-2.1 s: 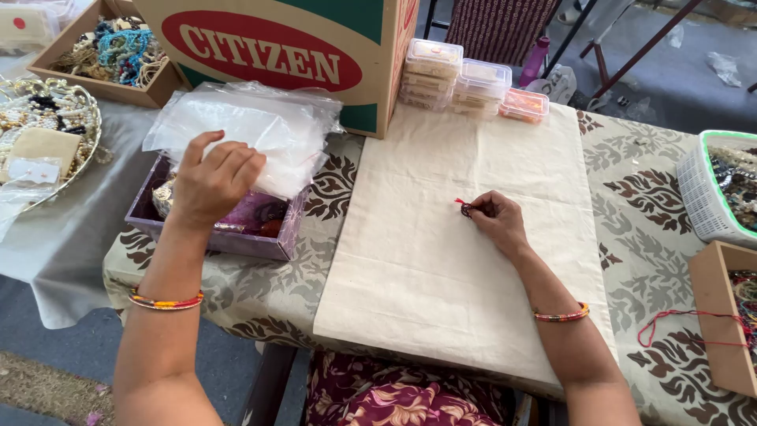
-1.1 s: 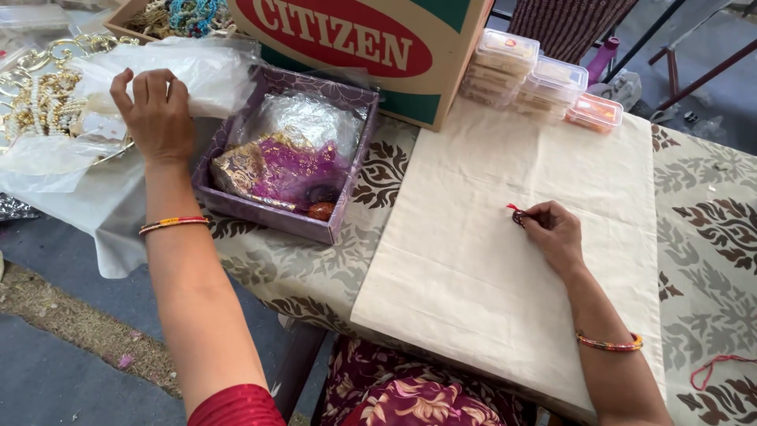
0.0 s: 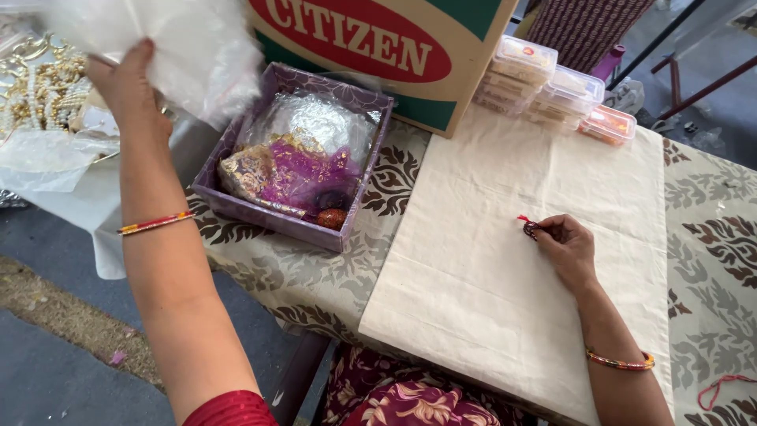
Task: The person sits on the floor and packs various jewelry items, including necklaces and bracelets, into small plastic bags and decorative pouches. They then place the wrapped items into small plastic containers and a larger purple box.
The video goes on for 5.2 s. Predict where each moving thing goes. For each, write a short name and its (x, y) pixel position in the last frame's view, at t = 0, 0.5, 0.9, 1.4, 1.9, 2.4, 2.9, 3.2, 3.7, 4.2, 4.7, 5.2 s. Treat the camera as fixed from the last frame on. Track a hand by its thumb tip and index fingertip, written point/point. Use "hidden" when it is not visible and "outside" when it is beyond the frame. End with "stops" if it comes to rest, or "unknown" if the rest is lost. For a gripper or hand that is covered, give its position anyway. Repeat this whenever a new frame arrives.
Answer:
stack of clear plastic bags: (166, 50) (199, 53) (225, 56) (268, 62) (317, 124) (333, 160) stops
small clear zip bag: hidden hidden hidden hidden hidden hidden hidden hidden (374, 32) (522, 187) (527, 202) (518, 196)
left hand: (153, 48)/(115, 34) (183, 62)/(140, 34) unknown

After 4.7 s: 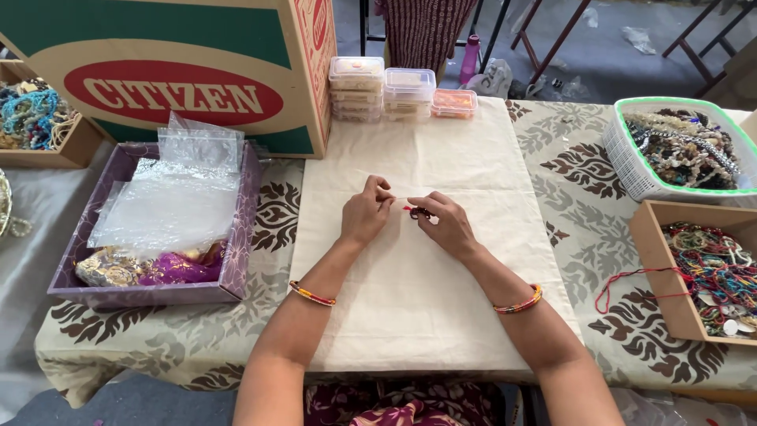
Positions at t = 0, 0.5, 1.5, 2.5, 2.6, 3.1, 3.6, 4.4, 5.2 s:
small clear zip bag: (402, 189) (393, 187) (396, 197) (407, 215) (415, 221) (417, 204) (424, 203) (423, 205) (422, 213)
dark bead bracelet with red tassel: (418, 213) (408, 212) (404, 222) (390, 241) (399, 249) (413, 222) (411, 222) (407, 218) (407, 225)
left hand: (391, 197)/(386, 190) (395, 203)/(398, 199) (381, 200)/(392, 192) (402, 208)/(391, 170) (401, 210)/(395, 199) (406, 211)/(406, 200) (403, 212)/(405, 202) (411, 223)/(410, 196) (404, 220)/(407, 210)
right hand: (418, 214)/(409, 200) (416, 217)/(404, 204) (411, 222)/(404, 216) (427, 193)/(429, 186) (434, 187)/(440, 176) (433, 206)/(435, 198) stops

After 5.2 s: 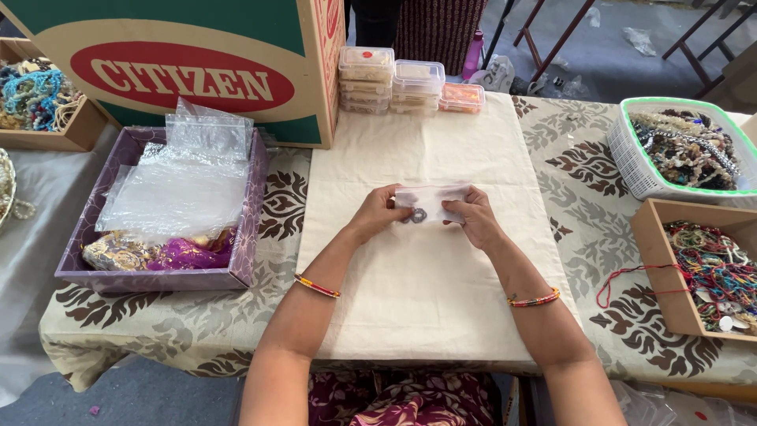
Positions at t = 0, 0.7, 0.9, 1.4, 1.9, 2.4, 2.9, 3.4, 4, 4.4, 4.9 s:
small clear zip bag: (431, 204) (446, 193) (440, 192) (439, 196) (432, 202) (427, 206) (410, 208) (423, 201) (423, 208) (421, 210) (419, 213)
dark bead bracelet with red tassel: (415, 215) (427, 212) (430, 210) (427, 217) hidden hidden hidden hidden (422, 209) (419, 212) (417, 215)
purple organza pouch with dark jewelry: (190, 253) (190, 253) (190, 253) (190, 253) (190, 253) (190, 253) (190, 253) (190, 253) (190, 253) (191, 253) (182, 210)
left hand: (412, 210)/(415, 200) (405, 194)/(419, 196) (425, 213)/(427, 199) (432, 227)/(428, 218) (429, 221)/(425, 215) (417, 207)/(417, 208) (402, 201)/(404, 201) (416, 212)/(416, 195) (296, 201)/(287, 194) (179, 234)/(177, 227) (152, 134)/(142, 130)
right hand: (445, 201)/(445, 192) (450, 195)/(446, 191) (444, 195)/(444, 194) (445, 191)/(445, 188) (435, 202)/(434, 196) (429, 208)/(426, 194) (416, 229)/(419, 205) (423, 209)/(427, 190) (433, 198)/(437, 196) (430, 199)/(433, 196) (427, 201)/(430, 199)

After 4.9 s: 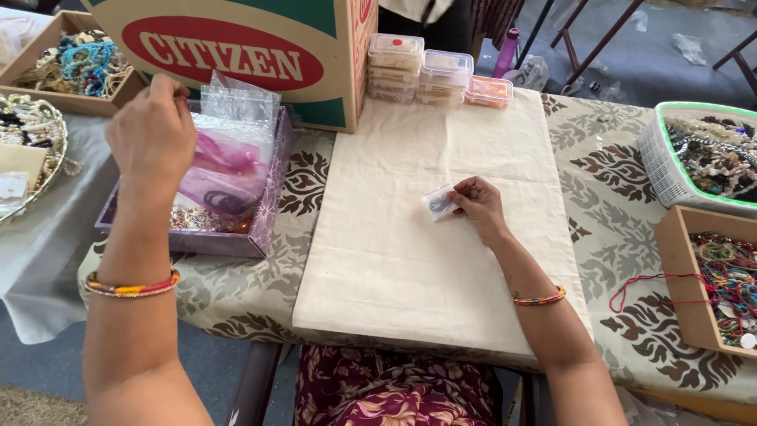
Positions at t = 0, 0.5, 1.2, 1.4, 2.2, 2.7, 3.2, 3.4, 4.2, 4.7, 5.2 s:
small clear zip bag: (442, 204) (440, 203) (442, 211) (443, 212) (445, 215) (483, 187) (485, 185) (486, 184) (491, 182) (489, 175) (467, 195)
dark bead bracelet with red tassel: (440, 205) (439, 206) (441, 212) (442, 214) (444, 216) (479, 187) (483, 186) (483, 185) (488, 184) hidden hidden
purple organza pouch with dark jewelry: (221, 175) (219, 140) (183, 117) stops
white and gold organza pouch: (199, 219) (199, 219) (199, 219) (179, 230) (268, 195) (394, 207) (426, 205) (420, 195) (455, 164) (455, 179) (445, 167)
purple organza pouches with gold trim: hidden hidden hidden hidden (227, 229) (192, 223) stops
left hand: (200, 102)/(191, 99) (190, 88)/(198, 86) (157, 219)/(127, 191) (150, 235)/(130, 214) (285, 187)/(276, 178) (412, 176)/(411, 148) (430, 189)/(406, 185) (426, 222)/(425, 211) (449, 208)/(445, 202) (440, 196)/(441, 191) (443, 209)/(459, 186)
right hand: (452, 192)/(455, 190) (450, 195)/(454, 193) (452, 201)/(455, 200) (453, 203)/(457, 201) (456, 205)/(459, 203) (495, 183)/(500, 184) (500, 182)/(505, 182) (500, 182)/(505, 184) (506, 183)/(517, 178) (496, 189)/(506, 174) (465, 213)/(462, 202)

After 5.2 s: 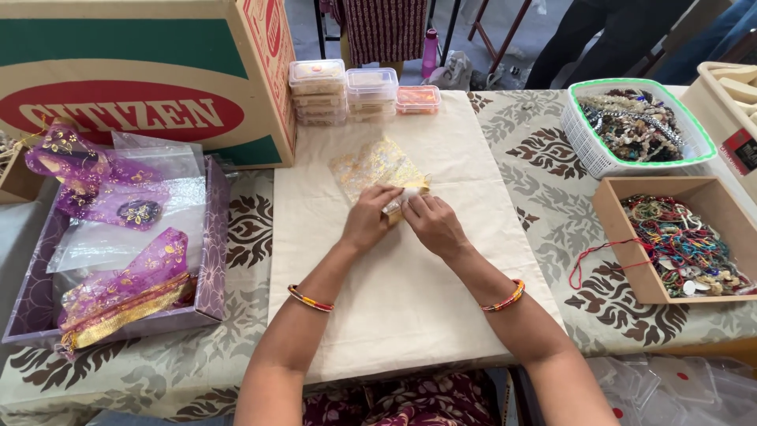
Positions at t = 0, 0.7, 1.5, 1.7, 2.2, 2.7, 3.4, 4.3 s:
white and gold organza pouch: (381, 175) (387, 171) (397, 183) (404, 176) (406, 160) (398, 178) (413, 198) (401, 208)
left hand: (390, 214)/(401, 189) (395, 216)/(415, 195) (380, 193)/(379, 183) (395, 198)/(373, 170) (374, 186)/(375, 179) (377, 192)/(377, 177) (390, 211)/(390, 199) (361, 203)/(357, 199)
right hand: (411, 214)/(407, 204) (391, 217)/(382, 195) (399, 212)/(395, 175) (409, 184)/(411, 169) (441, 127)/(442, 122) (425, 183)/(442, 152) (435, 191)/(438, 177) (432, 206)/(430, 212)

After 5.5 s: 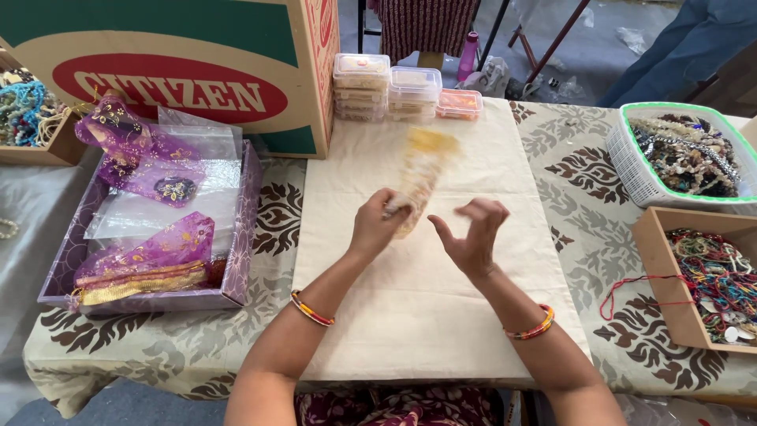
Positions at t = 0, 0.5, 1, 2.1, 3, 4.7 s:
white and gold organza pouch: (419, 178) (415, 213) (425, 213) (420, 221) (418, 224) (409, 218)
left hand: (409, 209)/(405, 204) (411, 214)/(417, 203) (407, 216)/(409, 210) (415, 223)/(416, 212) (424, 236)/(412, 221) (411, 220)/(400, 201)
right hand: (431, 216)/(455, 206) (432, 214)/(430, 211) (430, 223)/(422, 217) (430, 219)/(424, 207) (424, 231)/(421, 216) outside

